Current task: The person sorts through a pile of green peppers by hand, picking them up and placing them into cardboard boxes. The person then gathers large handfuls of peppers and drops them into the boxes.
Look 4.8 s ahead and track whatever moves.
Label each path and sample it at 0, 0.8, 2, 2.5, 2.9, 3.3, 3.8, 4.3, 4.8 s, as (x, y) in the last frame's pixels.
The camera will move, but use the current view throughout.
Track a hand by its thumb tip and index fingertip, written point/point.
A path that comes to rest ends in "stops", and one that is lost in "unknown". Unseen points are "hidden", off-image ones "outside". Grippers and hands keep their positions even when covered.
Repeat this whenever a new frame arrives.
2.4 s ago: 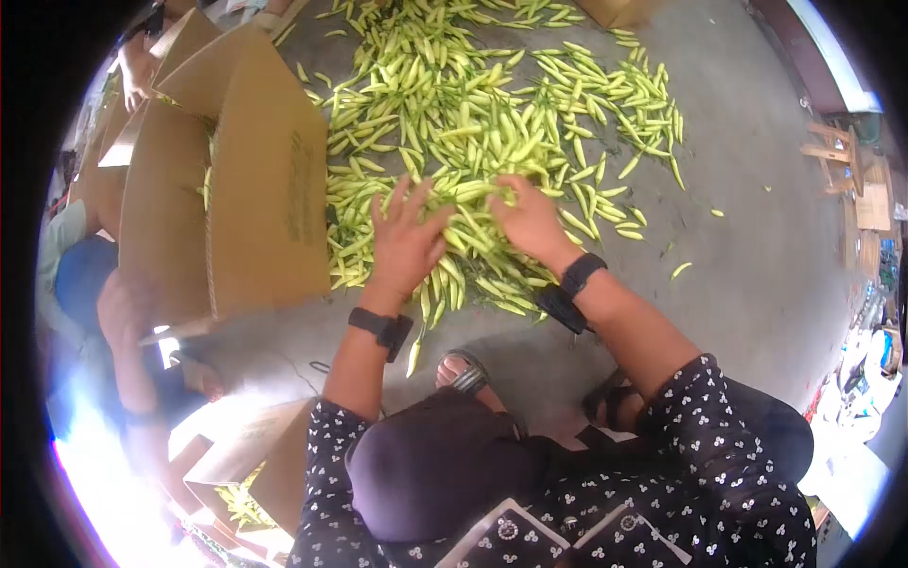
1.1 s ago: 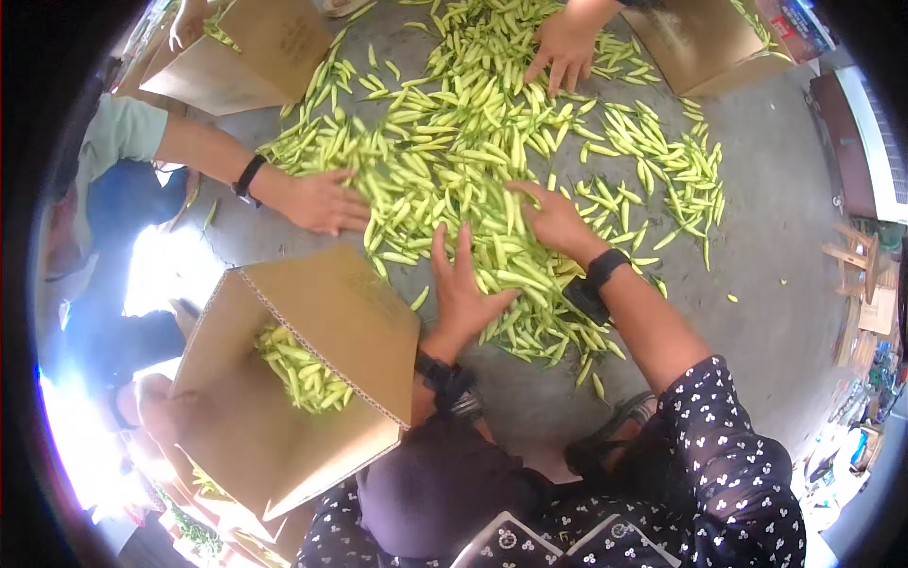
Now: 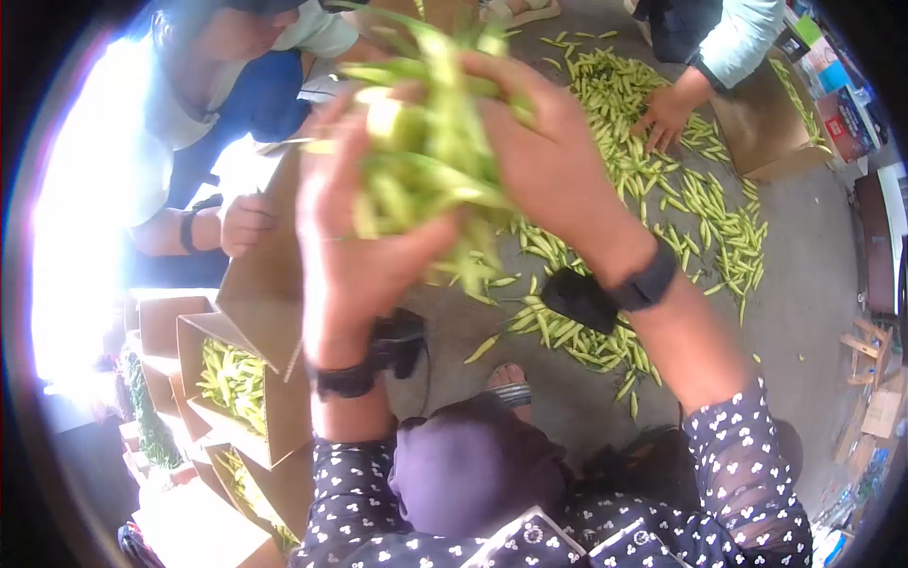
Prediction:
handful of green peppers: hidden hidden hidden (591, 220) (595, 225) (597, 191) (244, 182) hidden hidden
left hand: (449, 204)/(409, 103) (536, 322)/(541, 265) (569, 220)/(552, 156) (585, 245)/(580, 180) (594, 248)/(584, 189) (592, 247)/(591, 186) (302, 242)/(235, 201) (417, 353)/(407, 333) (407, 392)/(393, 374)
right hand: (475, 106)/(450, 71) (703, 286)/(706, 288) (624, 180)/(633, 176) (605, 209)/(615, 208) (604, 218)/(601, 220) (615, 212)/(612, 197) (296, 188)/(301, 152) (599, 155)/(581, 159) (648, 285)/(644, 282)

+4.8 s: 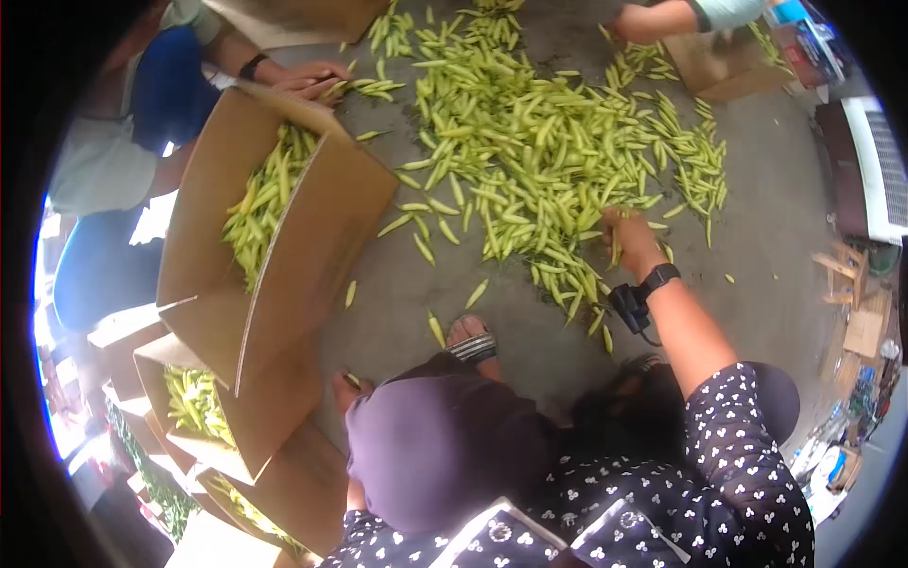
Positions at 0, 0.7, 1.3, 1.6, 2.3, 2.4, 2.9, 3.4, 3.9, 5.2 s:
handful of green peppers: hidden hidden (541, 119) (542, 136) (494, 93) (378, 63) (235, 210) hidden hidden hidden
left hand: (368, 367)/(350, 351) (486, 153)/(473, 99) (530, 150)/(526, 78) (534, 161)/(533, 99) (486, 170)/(494, 77) (380, 151)/(353, 39) (226, 278)/(199, 234) (446, 311)/(435, 241) (517, 208)/(506, 138) (542, 213)/(538, 146)
right hand: (604, 212)/(599, 210) (625, 151)/(627, 135) (577, 118)/(570, 88) (571, 131)/(565, 99) (539, 108)/(530, 57) (422, 59)/outside (257, 135)/(217, 116) (639, 230)/(646, 200) (585, 191)/(586, 151) (564, 175)/(553, 146)

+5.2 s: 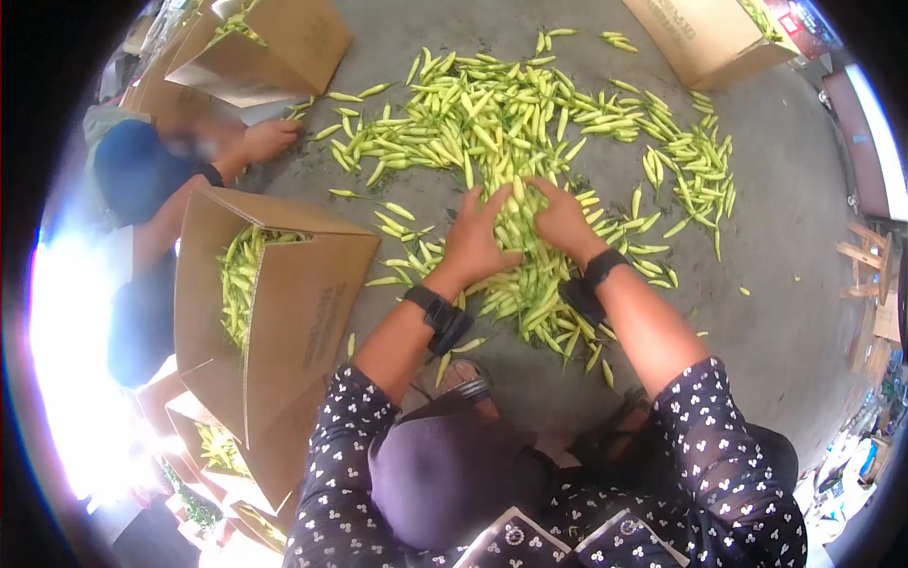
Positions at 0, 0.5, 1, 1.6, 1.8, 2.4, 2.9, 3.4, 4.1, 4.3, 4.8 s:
handful of green peppers: (519, 216) (408, 199) (214, 316) hidden hidden hidden hidden hidden hidden hidden hidden
left hand: (519, 260)/(507, 188) (420, 281)/(380, 199) (221, 365)/(187, 326) (282, 243)/(277, 173) (477, 297)/(493, 224) (537, 338)/(558, 272) (543, 342)/(558, 274) (543, 340)/(556, 273) (541, 337)/(559, 272) (543, 215)/(533, 192) (529, 202)/(526, 149)
right hand: (541, 214)/(527, 181) (441, 205)/(397, 159) (187, 281)/(151, 276) (651, 157)/(629, 126) (638, 227)/(623, 210) (733, 185)/(736, 169) (719, 131)/(718, 111) (667, 145)/(649, 129) (591, 207)/(570, 180) (662, 212)/(654, 183) (595, 229)/(594, 189)

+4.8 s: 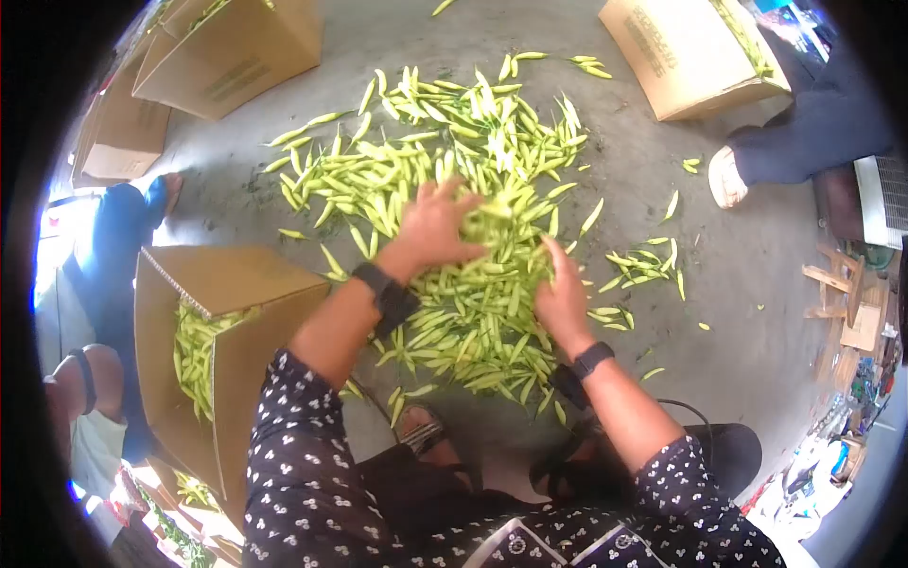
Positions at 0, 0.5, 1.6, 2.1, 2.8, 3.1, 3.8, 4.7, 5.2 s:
handful of green peppers: hidden hidden (489, 302) (156, 389) hidden hidden hidden hidden hidden
left hand: (480, 255)/(480, 195) (458, 303)/(443, 222) (480, 336)/(486, 267) (206, 435)/(128, 384) (323, 441)/(303, 409) (409, 399)/(387, 355) (433, 341)/(402, 269) (457, 303)/(458, 232) (477, 305)/(499, 241)
right hand: (549, 283)/(550, 242) (554, 309)/(552, 267) (512, 312)/(507, 270) (230, 411)/(165, 369) (490, 322)/(480, 295) (548, 368)/(553, 342) (555, 337)/(555, 311) (571, 245)/(565, 213) (534, 257)/(523, 219)

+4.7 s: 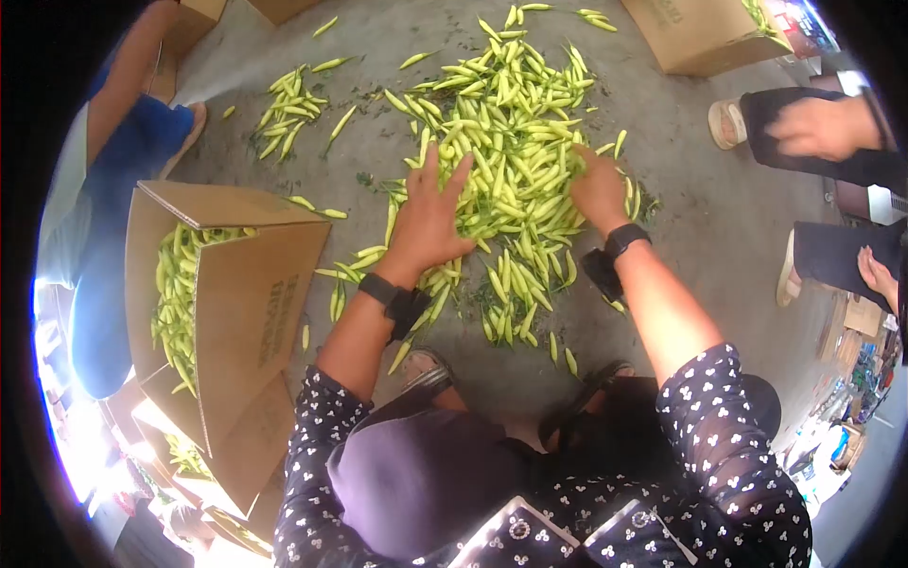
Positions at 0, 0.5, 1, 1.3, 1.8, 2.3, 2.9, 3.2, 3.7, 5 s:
handful of green peppers: hidden (513, 198) (513, 201) (413, 212) (116, 360) hidden hidden hidden hidden hidden
left hand: (465, 233)/(468, 155) (486, 236)/(510, 165) (501, 235)/(504, 165) (419, 280)/(398, 189) (136, 379)/(95, 336) (372, 368)/(359, 330) (458, 251)/(462, 220) (505, 366)/(523, 358) (469, 333)/(478, 330) (462, 162)/(467, 134)
right hand: (582, 179)/(575, 148) (545, 187)/(533, 149) (535, 194)/(519, 160) (469, 213)/(413, 161) (121, 339)/(90, 335) (565, 252)/(568, 232) (533, 235)/(536, 222) (627, 263)/(629, 242) (611, 269)/(609, 259) (687, 186)/(683, 185)

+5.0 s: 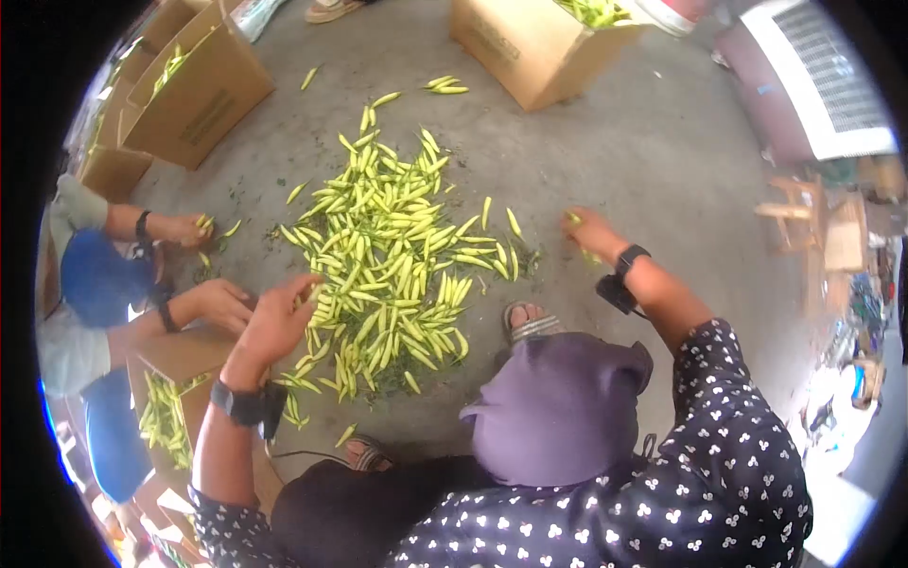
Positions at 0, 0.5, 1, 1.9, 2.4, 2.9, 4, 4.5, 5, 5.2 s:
handful of green peppers: hidden hidden hidden (382, 229) (380, 222) (121, 305) (203, 547) hidden hidden hidden
single green pepper: hidden hidden hidden hidden hidden hidden (313, 508) (313, 508) (366, 505) (373, 497)
left hand: (313, 308)/(316, 280) (358, 286)/(357, 265) (363, 262)/(319, 229) (406, 231)/(365, 208) (406, 237)/(361, 220) (179, 334)/(117, 318) (209, 540)/(196, 541) (251, 552)/(245, 555) (363, 511)/(357, 511) (378, 505)/(371, 505)
right hand: (564, 228)/(563, 226) (520, 147)/(512, 120) (393, 164)/(382, 142) (377, 213)/(371, 203) (379, 198)/(374, 208) (129, 267)/(131, 281) (206, 550)/(203, 548) (213, 396)/(197, 404) (468, 249)/(455, 247) (381, 211)/(368, 215)

